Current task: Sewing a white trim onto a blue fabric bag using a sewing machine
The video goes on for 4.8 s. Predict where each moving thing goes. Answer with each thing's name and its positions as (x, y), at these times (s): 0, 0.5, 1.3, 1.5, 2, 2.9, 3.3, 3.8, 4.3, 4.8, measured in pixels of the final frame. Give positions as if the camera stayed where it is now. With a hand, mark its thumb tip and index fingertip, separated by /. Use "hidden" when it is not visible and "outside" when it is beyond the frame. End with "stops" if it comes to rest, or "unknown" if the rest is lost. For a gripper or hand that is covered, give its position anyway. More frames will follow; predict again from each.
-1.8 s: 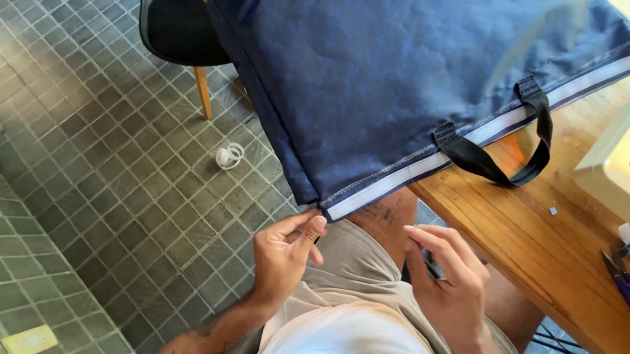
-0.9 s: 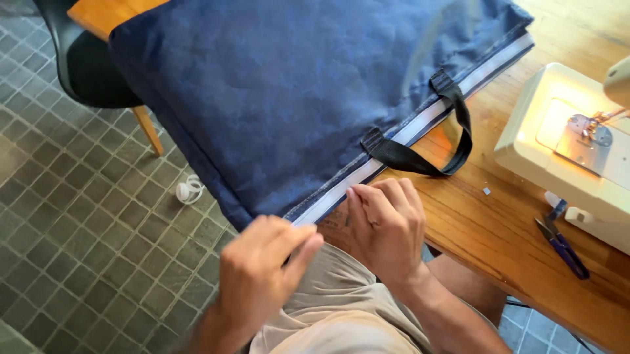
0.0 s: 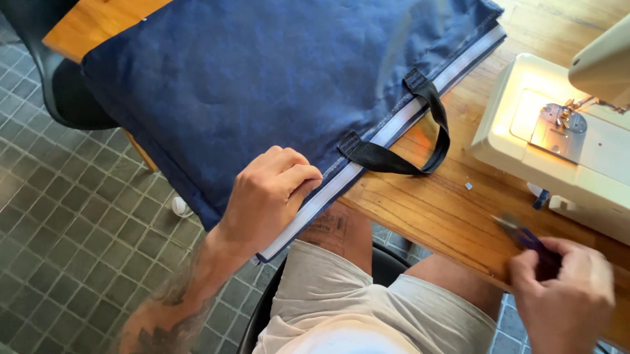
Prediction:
blue thread snips: (530, 243) (364, 202) (346, 189) (345, 191) (401, 187) (366, 171) (382, 177) (367, 173) (366, 171) (360, 169)
left hand: (316, 173)/(312, 181) (314, 172)/(312, 178) (320, 172)/(315, 177) (321, 171)/(317, 177) (345, 217)/(349, 216) (339, 156)/(332, 161) (344, 152)/(333, 158) (340, 150)/(328, 151) stops
right hand: (538, 255)/(547, 244) (376, 214)/(366, 192) (341, 199)/(354, 188) (337, 200)/(353, 193) (398, 195)/(406, 192) (357, 178)/(372, 177) (372, 183)/(385, 182) (355, 179)/(373, 179) (351, 175)/(370, 179) (348, 171)/(367, 177)

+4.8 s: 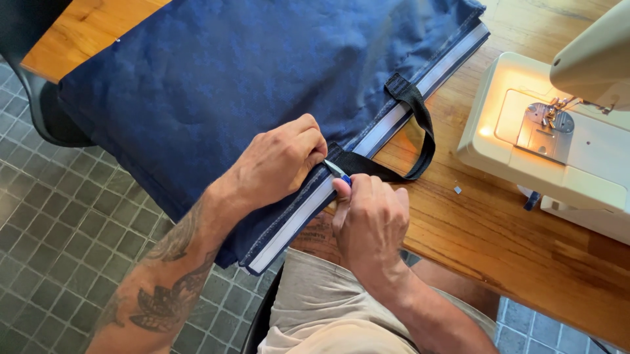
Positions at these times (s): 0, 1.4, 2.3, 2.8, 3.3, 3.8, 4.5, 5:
blue fabric bag with white trim and black handles: (270, 108) (275, 103) (275, 101) (274, 101) (276, 103) (276, 103) (276, 87) (283, 95)
blue thread snips: (345, 178) (360, 161) (354, 152) (352, 156) (359, 153) (378, 197) (385, 212) (374, 177)
left hand: (325, 157)/(312, 157) (326, 160)/(316, 165) (327, 158)/(312, 155) (330, 155)/(314, 153) (319, 130)/(315, 133) (408, 84)/(371, 96) (415, 83)/(410, 79) (292, 151)/(285, 88)
right hand: (332, 181)/(353, 185) (356, 169)/(378, 168) (352, 160)/(367, 152) (352, 164)/(365, 158) (358, 162)/(371, 155) (378, 217)/(385, 191) (386, 235)/(384, 204) (377, 193)/(382, 174)

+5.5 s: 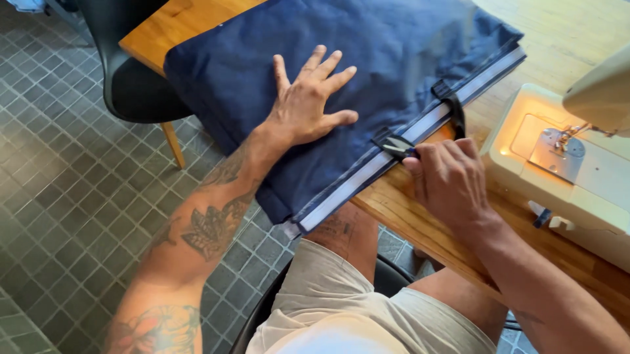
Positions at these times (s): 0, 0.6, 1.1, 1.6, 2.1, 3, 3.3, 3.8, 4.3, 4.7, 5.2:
blue fabric bag with white trim and black handles: (340, 88) (331, 98) stops
blue thread snips: (407, 151) (394, 238) (365, 254) (348, 246) (335, 232) (337, 249) (328, 233) (324, 233) (327, 227) (328, 234) (396, 306)
left hand: (355, 118)/(354, 70) (332, 256)/(303, 229) (315, 257)/(328, 270) (328, 267)/(341, 282) (325, 268)/(337, 284) (316, 273)/(326, 287) (308, 253)/(319, 264) (304, 247)/(314, 257) (305, 247)/(314, 257) (305, 257)/(308, 265) (362, 333)/(371, 298)
right hand: (407, 159)/(418, 160) (397, 246)/(390, 239) (371, 262)/(371, 267) (343, 254)/(354, 249) (334, 240)/(344, 235) (339, 258)/(343, 254) (328, 243)/(342, 247) (319, 239)/(335, 238) (321, 232)/(336, 233) (323, 244)/(340, 247) (387, 311)/(385, 307)

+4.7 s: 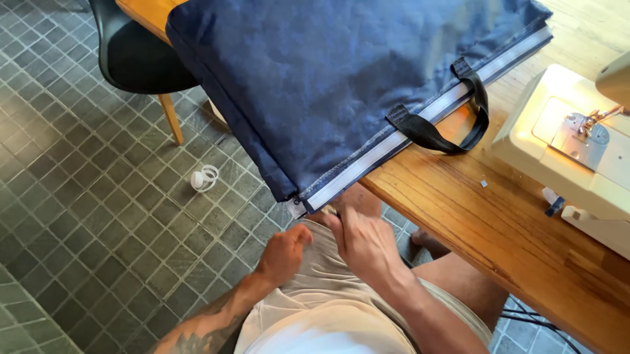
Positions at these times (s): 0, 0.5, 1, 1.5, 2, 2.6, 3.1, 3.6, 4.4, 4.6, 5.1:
blue fabric bag with white trim and black handles: (345, 71) (345, 71) (342, 70) (343, 71) (342, 72) (336, 94) (333, 88) (295, 105) (324, 133) stops
blue thread snips: (333, 211) (399, 286) (530, 223) (537, 229) stops
left hand: (306, 235)/(309, 243) (365, 310)/(375, 277) (301, 191)/(302, 186) (305, 183)/(306, 180) (309, 178)/(309, 180) (366, 245)/(364, 236) (312, 2)/(251, 14) (197, 72)/(187, 115) (500, 131)/(513, 129) (601, 161)/(605, 150) (589, 166)/(575, 165)
right hand: (327, 221)/(344, 225) (390, 290)/(388, 286) (521, 224)/(562, 203) (302, 207)/(316, 193) (317, 200)/(315, 196) (358, 257)/(349, 260) (374, 268)/(374, 278) (486, 214)/(485, 224) (560, 176)/(578, 175) (565, 178)/(569, 179) (573, 175)/(564, 173)

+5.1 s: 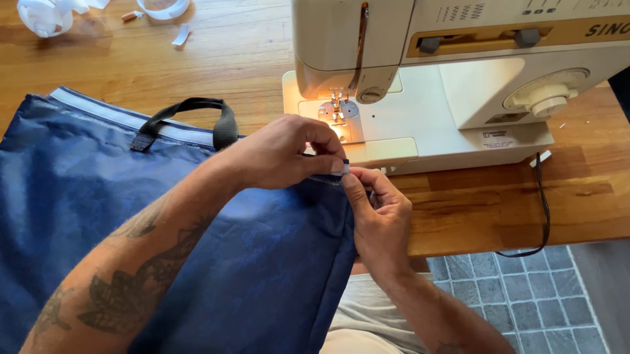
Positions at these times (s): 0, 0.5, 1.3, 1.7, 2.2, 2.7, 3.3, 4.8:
blue fabric bag with white trim and black handles: (167, 258) (151, 263) (151, 249) (148, 244) (147, 225) (156, 221) (166, 193) (167, 208)
left hand: (344, 165)/(340, 165) (320, 136)/(315, 146) (333, 131)/(307, 112) (315, 105)/(310, 107) (321, 155)/(315, 158) (339, 130)/(331, 133) (337, 120)/(312, 126) (318, 106)/(301, 115)
right hand: (344, 174)/(340, 174) (322, 149)/(319, 156) (368, 122)/(369, 122) (385, 114)/(392, 122) (327, 150)/(319, 132) (351, 131)/(355, 132) (352, 124)/(352, 124) (361, 119)/(362, 116)

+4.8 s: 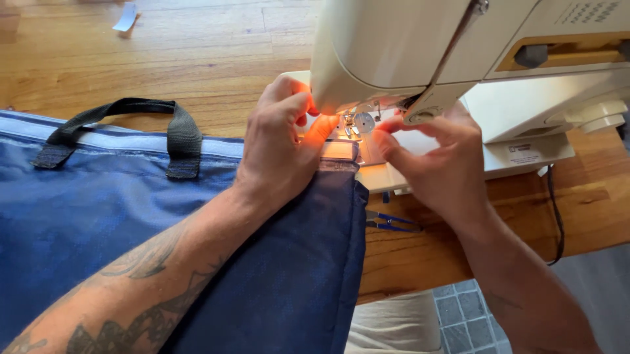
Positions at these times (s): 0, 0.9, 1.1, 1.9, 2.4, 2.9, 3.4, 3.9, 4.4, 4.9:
blue fabric bag with white trim and black handles: (133, 270) (127, 269) (129, 262) stops
right hand: (382, 133)/(384, 129) (366, 135)/(372, 143) (372, 132)/(382, 144) (370, 135)/(371, 134) stops

